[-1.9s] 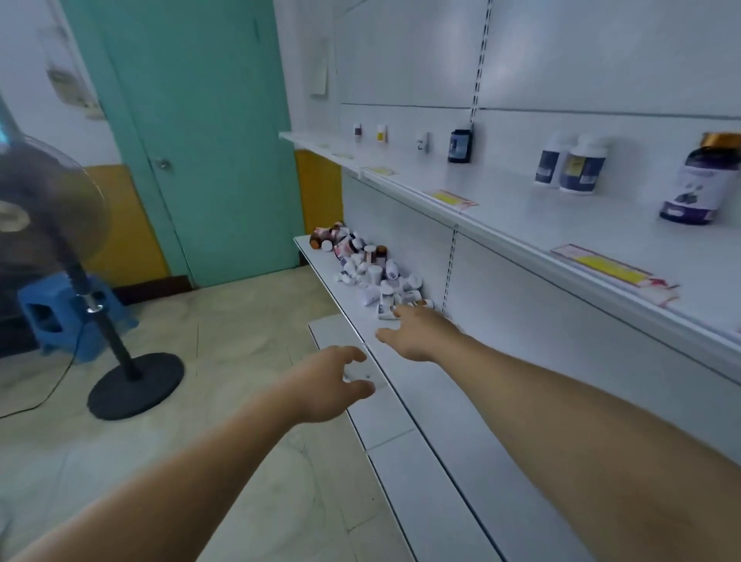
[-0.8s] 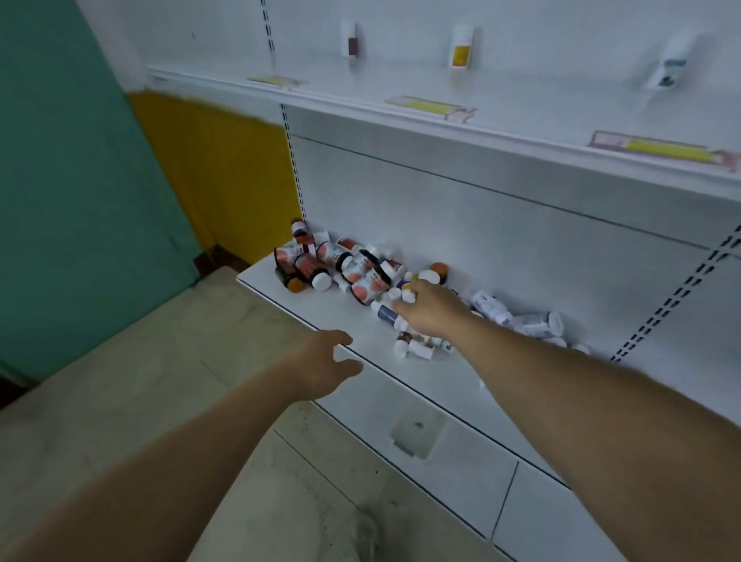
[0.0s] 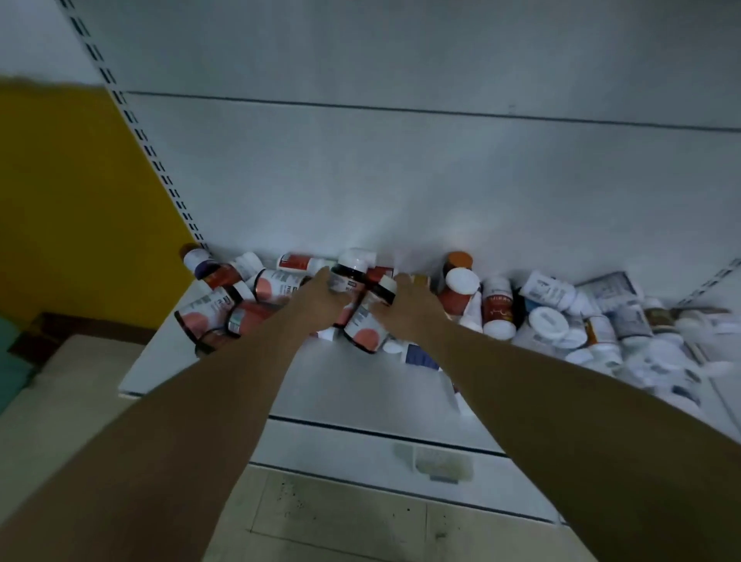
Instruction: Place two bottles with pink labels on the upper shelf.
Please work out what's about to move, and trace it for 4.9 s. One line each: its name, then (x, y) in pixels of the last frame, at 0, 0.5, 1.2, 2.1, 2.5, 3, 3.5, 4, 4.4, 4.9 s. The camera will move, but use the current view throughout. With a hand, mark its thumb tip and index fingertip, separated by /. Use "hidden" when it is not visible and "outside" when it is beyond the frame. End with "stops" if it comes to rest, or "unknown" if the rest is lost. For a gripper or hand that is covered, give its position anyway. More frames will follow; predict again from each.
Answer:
dark bottle with pink label and white cap: (346, 285) (339, 277) (336, 382) hidden hidden hidden hidden hidden hidden hidden
dark bottle with pink label and white cap: (370, 320) (381, 303) (618, 473) hidden hidden hidden hidden hidden hidden hidden
left hand: (349, 289)/(339, 273) (332, 285)/(331, 269) (255, 381)/(333, 316) unknown
right hand: (371, 301)/(397, 279) (382, 292)/(405, 263) (662, 378)/(556, 309) unknown

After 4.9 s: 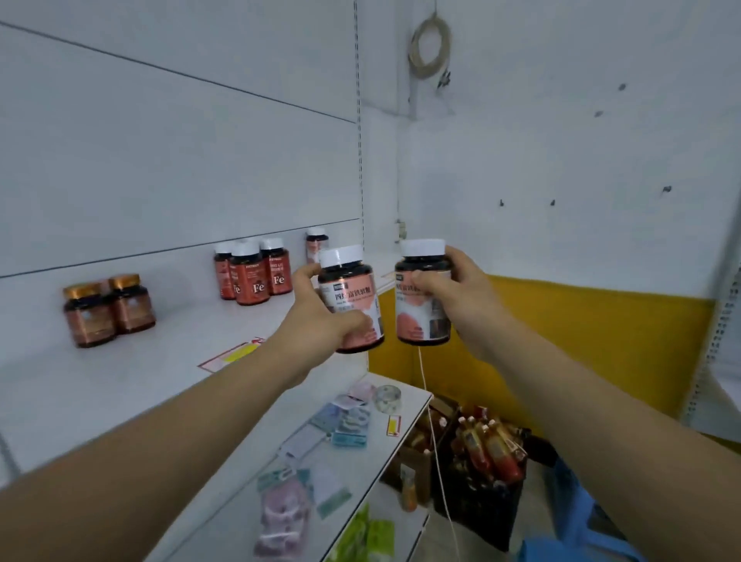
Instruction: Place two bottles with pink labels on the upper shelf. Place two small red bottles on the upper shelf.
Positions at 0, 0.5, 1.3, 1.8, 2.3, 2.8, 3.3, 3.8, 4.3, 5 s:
dark bottle with pink label and white cap: (350, 299) (338, 255) (341, 248) (343, 247) (344, 247) hidden hidden hidden hidden hidden
dark bottle with pink label and white cap: (423, 293) (378, 239) (356, 237) (357, 236) (355, 237) hidden hidden hidden hidden hidden
left hand: (366, 320)/(325, 263) (347, 268)/(325, 239) (341, 264)/(322, 240) (342, 261)/(321, 240) (333, 237)/(304, 223) (220, 282)/(165, 252) unknown
right hand: (406, 274)/(418, 248) (363, 234)/(370, 222) (332, 241)/(331, 232) (334, 245)/(326, 221) (325, 208)/(315, 192) (157, 195)/(120, 172) unknown

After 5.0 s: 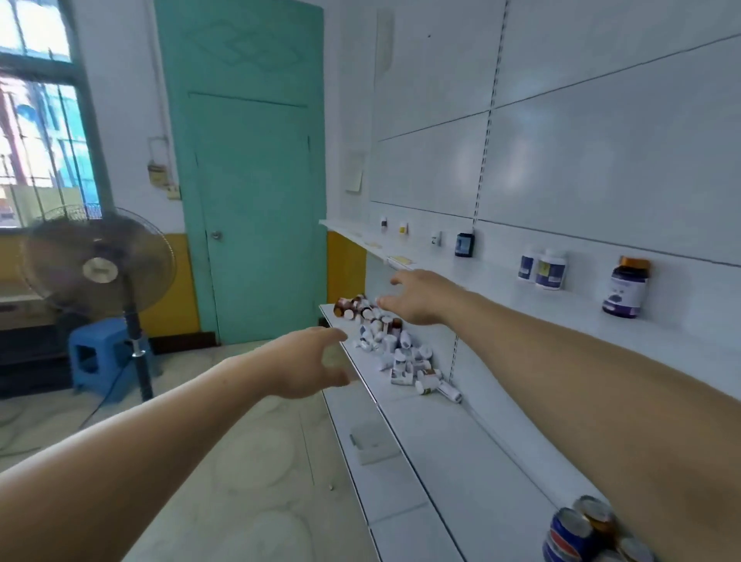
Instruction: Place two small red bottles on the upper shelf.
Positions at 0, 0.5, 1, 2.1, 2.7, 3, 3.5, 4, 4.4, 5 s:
small white bottle with dark red label: hidden hidden (342, 312) (355, 330) (330, 245) (318, 223) (346, 219) (374, 220) stops
small white bottle with dark red label: hidden hidden (351, 321) (364, 338) (340, 248) (329, 224) (354, 220) (383, 221) stops
left hand: (352, 374)/(348, 328) (284, 357)/(287, 342) (329, 337)/(332, 331) (355, 336)/(357, 333) (331, 241)/(335, 237) (319, 224)/(323, 217) (345, 220)/(351, 213) (373, 221)/(376, 215) (378, 221)/(383, 216) (356, 217)/(364, 212)
right hand: (374, 296)/(391, 276) (315, 335)/(331, 332) (356, 331)/(371, 332) (362, 341)/(369, 341) (344, 247)/(340, 242) (331, 222)/(329, 217) (353, 219)/(358, 215) (381, 221)/(389, 217) (386, 220)/(390, 217) (368, 215)/(381, 212)

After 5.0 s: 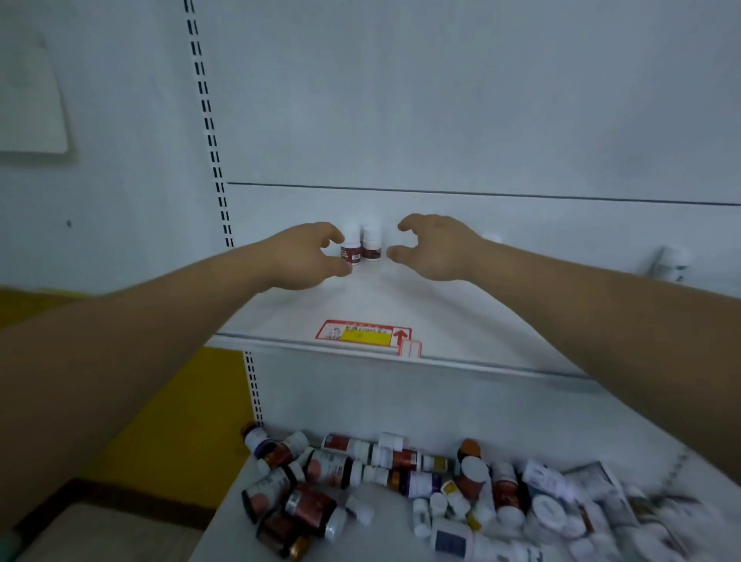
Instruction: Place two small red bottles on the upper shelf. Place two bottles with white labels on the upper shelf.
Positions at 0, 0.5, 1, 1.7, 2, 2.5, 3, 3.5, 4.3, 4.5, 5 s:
white bottle with white and green label: (649, 560) (649, 560) (648, 560) (647, 560) outside outside outside hidden hidden hidden hidden
left hand: (354, 263)/(346, 237) outside/(459, 508) outside outside/(595, 551) outside outside outside unknown
right hand: (387, 246)/(401, 223) (473, 442)/(484, 374) outside (638, 561)/(635, 529) outside outside outside unknown

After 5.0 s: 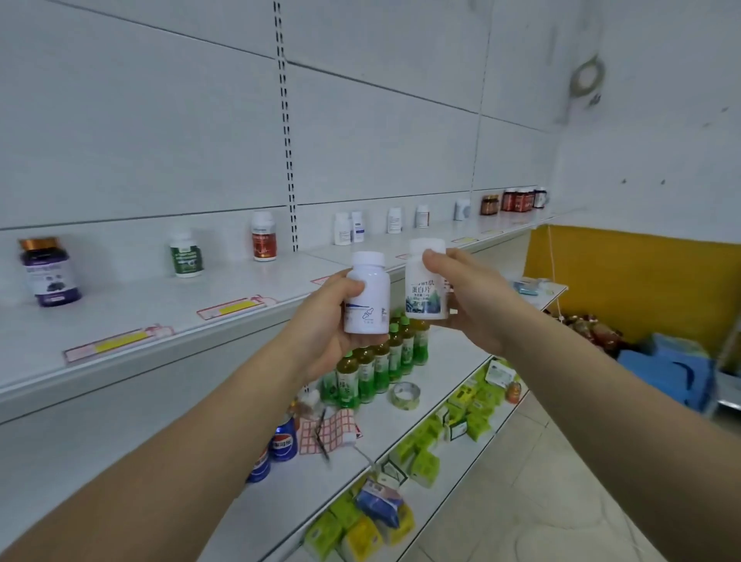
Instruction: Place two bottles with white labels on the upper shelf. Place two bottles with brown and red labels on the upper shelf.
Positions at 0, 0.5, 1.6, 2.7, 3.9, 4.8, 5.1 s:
white bottle with white and blue label: (367, 293) (406, 243) (385, 233) (381, 217) (388, 221) hidden hidden
white bottle with white and green label: (426, 279) (441, 242) (414, 230) (405, 228) (401, 219) hidden hidden
left hand: (360, 285)/(373, 273) (409, 244)/(406, 231) (382, 240)/(373, 224) (387, 221)/(370, 211) (426, 239)/(405, 235) (382, 301)/(335, 285) (291, 489)/(188, 509)
right hand: (421, 252)/(418, 254) (439, 226)/(436, 226) (414, 221)/(404, 221) (403, 222)/(398, 219) (404, 216)/(400, 210) (330, 242)/(289, 219) (160, 469)/(63, 452)

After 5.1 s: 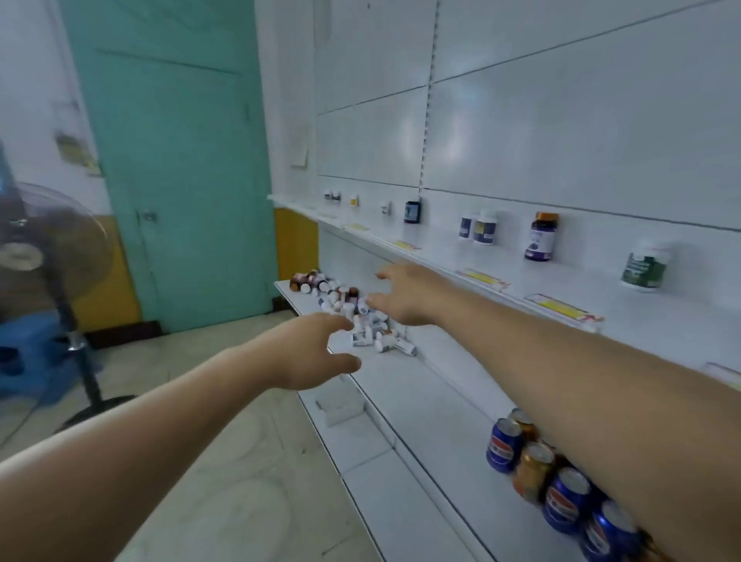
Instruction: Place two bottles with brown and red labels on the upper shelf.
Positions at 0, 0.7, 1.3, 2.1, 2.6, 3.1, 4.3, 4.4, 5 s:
brown bottle with orange cap: (295, 284) (295, 284) (295, 284) (295, 284) (294, 288) (281, 251) (268, 226) (278, 231) (499, 299)
red Fe bottle with white cap: (304, 284) (304, 284) (304, 284) (304, 284) (307, 281) (293, 259) (225, 227) (235, 235) (395, 301)
left hand: (363, 357)/(356, 317) (299, 283)/(296, 273) (282, 269)/(283, 265) (281, 276)/(289, 270) (292, 288)/(299, 281) (281, 245)/(286, 249) (257, 230)/(276, 226) (265, 234)/(285, 232) (464, 319)/(529, 274)
right hand: (365, 295)/(378, 274) (322, 267)/(333, 262) (301, 256)/(308, 257) (296, 276)/(308, 274) (303, 283)/(312, 280) (299, 252)/(308, 249) (230, 215)/(254, 217) (239, 222)/(261, 223) (414, 272)/(519, 287)

